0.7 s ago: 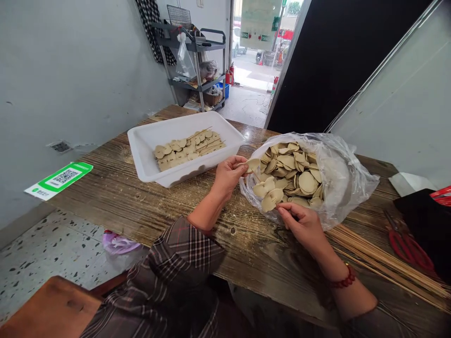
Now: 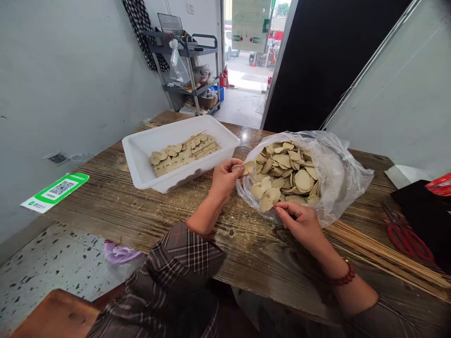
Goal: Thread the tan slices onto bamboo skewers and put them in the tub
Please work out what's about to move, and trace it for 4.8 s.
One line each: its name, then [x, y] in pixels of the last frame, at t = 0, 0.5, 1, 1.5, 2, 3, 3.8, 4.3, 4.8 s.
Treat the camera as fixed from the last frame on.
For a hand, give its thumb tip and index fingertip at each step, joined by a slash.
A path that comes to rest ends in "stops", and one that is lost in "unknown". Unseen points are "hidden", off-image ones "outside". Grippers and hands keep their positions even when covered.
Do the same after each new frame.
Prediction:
tan slice: [249, 168] [247, 167] [251, 167] [256, 169] [251, 170] [254, 170] [255, 175] [251, 176] [252, 177]
left hand: [247, 168]/[245, 167] [246, 167]/[243, 166] [248, 168]/[245, 166] [256, 172]/[252, 169] [249, 169]/[246, 168] [252, 172]/[249, 169] [257, 171]/[254, 171] [262, 176]/[260, 172] [264, 178]/[261, 174]

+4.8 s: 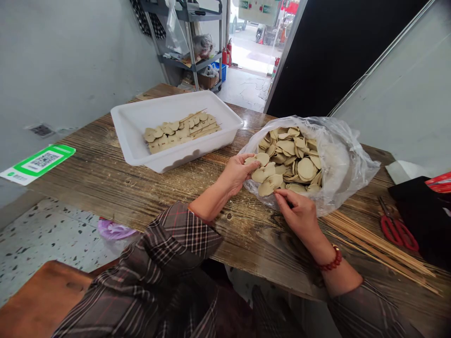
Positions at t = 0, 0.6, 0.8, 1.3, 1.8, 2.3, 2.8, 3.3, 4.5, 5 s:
bamboo skewer with tan slices: [266, 177] [268, 178] [267, 177] [273, 168] [272, 171] [274, 169] [270, 170] [265, 168] [263, 169] [266, 172]
tan slice: [253, 161] [255, 165] [256, 164] [268, 157] [266, 158] [269, 155] [262, 158] [256, 155] [255, 157] [258, 160]
left hand: [266, 163]/[262, 159] [268, 166]/[265, 162] [269, 165]/[266, 162] [276, 176]/[274, 164] [272, 173]/[269, 167] [273, 171]/[273, 168] [273, 169]/[274, 161] [271, 166]/[271, 159] [264, 159]/[264, 158] [267, 161]/[266, 161]
right hand: [277, 196]/[272, 195] [277, 196]/[271, 195] [278, 194]/[272, 195] [284, 189]/[278, 191] [283, 190]/[277, 192] [284, 189]/[279, 190] [279, 191]/[274, 193] stops

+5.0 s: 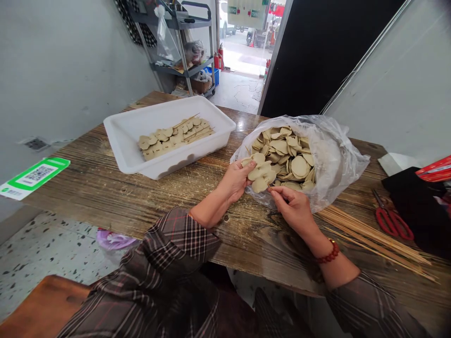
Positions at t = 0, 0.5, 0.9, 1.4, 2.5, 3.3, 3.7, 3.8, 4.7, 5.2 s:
bamboo skewer with tan slices: [260, 173] [293, 156] [308, 151] [311, 151] [310, 150] [306, 151] [302, 151] [297, 152] [259, 176] [260, 175]
tan slice: [252, 161] [289, 141] [309, 135] [313, 134] [311, 134] [306, 136] [300, 137] [294, 139] [251, 166] [252, 166]
tan slice: hidden hidden hidden hidden hidden [263, 182] [262, 166] [255, 161] [235, 145] [236, 146]
left hand: [260, 162]/[260, 162] [250, 152]/[252, 154] [261, 172]/[263, 170] [280, 183]/[276, 181] [278, 177]/[276, 177] [259, 182]/[259, 180] [260, 167]/[253, 166] [255, 161]/[248, 159] [234, 148]/[231, 145] [236, 149]/[235, 147]
right hand: [273, 193]/[267, 193] [299, 179]/[292, 177] [312, 172]/[304, 169] [314, 171]/[306, 169] [313, 171]/[304, 168] [310, 173]/[302, 170] [306, 175]/[298, 173] [303, 177]/[295, 174] [276, 197]/[270, 196] [277, 196]/[270, 195]

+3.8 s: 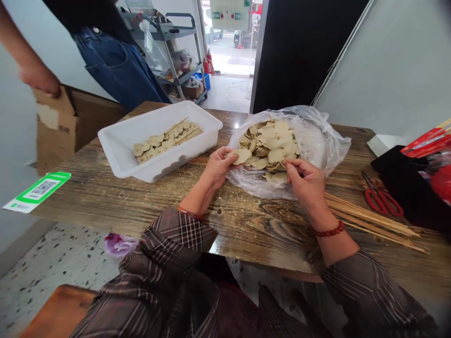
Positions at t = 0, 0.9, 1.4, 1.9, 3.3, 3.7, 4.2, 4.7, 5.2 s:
bamboo skewer with tan slices: [279, 143] [247, 169] [249, 169] [249, 169] [248, 168] stops
tan slice: [275, 131] [239, 161] stops
tan slice: [241, 156] [221, 143] [222, 144] [224, 147] [226, 147] [226, 147] [226, 148] stops
left hand: [241, 156]/[235, 155] [220, 145]/[218, 143] [222, 146]/[221, 144] [229, 149]/[226, 148] [225, 149]/[223, 149] stops
right hand: [287, 165]/[281, 164] [264, 187]/[259, 188] stops

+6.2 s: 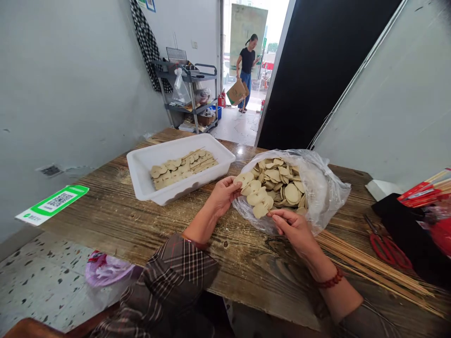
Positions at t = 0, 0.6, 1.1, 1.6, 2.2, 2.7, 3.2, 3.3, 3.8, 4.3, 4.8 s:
bamboo skewer with tan slices: [254, 194] [254, 193] [247, 193] [249, 194] [249, 196] [256, 188] [255, 189] [254, 189] [252, 190] [250, 192] [245, 196]
tan slice: [251, 188] [248, 186] [241, 186] [245, 188] [247, 191] [254, 183] [252, 184] [251, 185] [251, 185] [250, 187] [246, 190]
tan slice: [245, 179] [243, 178] [234, 178] [239, 180] [242, 182] [248, 175] [247, 175] [247, 176] [247, 176] [244, 178] [239, 181]
left hand: [245, 183]/[241, 182] [238, 176]/[244, 177] [241, 178]/[242, 176] [244, 180]/[247, 178] [247, 182]/[250, 181] [251, 182]/[255, 183] [262, 193]/[263, 188] [262, 194]/[263, 189] [260, 191]/[261, 188] [256, 190]/[255, 184] [243, 182]/[246, 179]

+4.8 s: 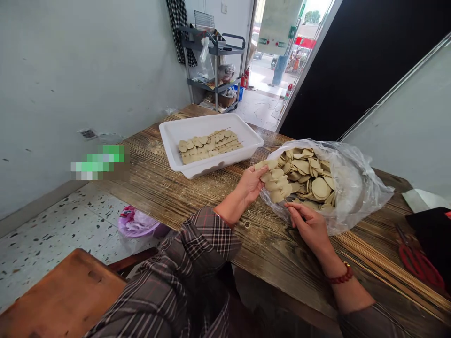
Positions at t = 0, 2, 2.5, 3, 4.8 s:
bamboo skewer with tan slices: [274, 180] [186, 141] [192, 143] stops
tan slice: [271, 175] [198, 145] hidden hidden hidden
tan slice: [266, 165] [191, 145] hidden hidden hidden
left hand: [271, 166]/[273, 164] [284, 197]/[285, 198] unknown
right hand: [289, 209]/[283, 207] [224, 143]/[223, 147] [217, 145]/[216, 149] [263, 147]/[260, 146] [232, 119]/[236, 105]

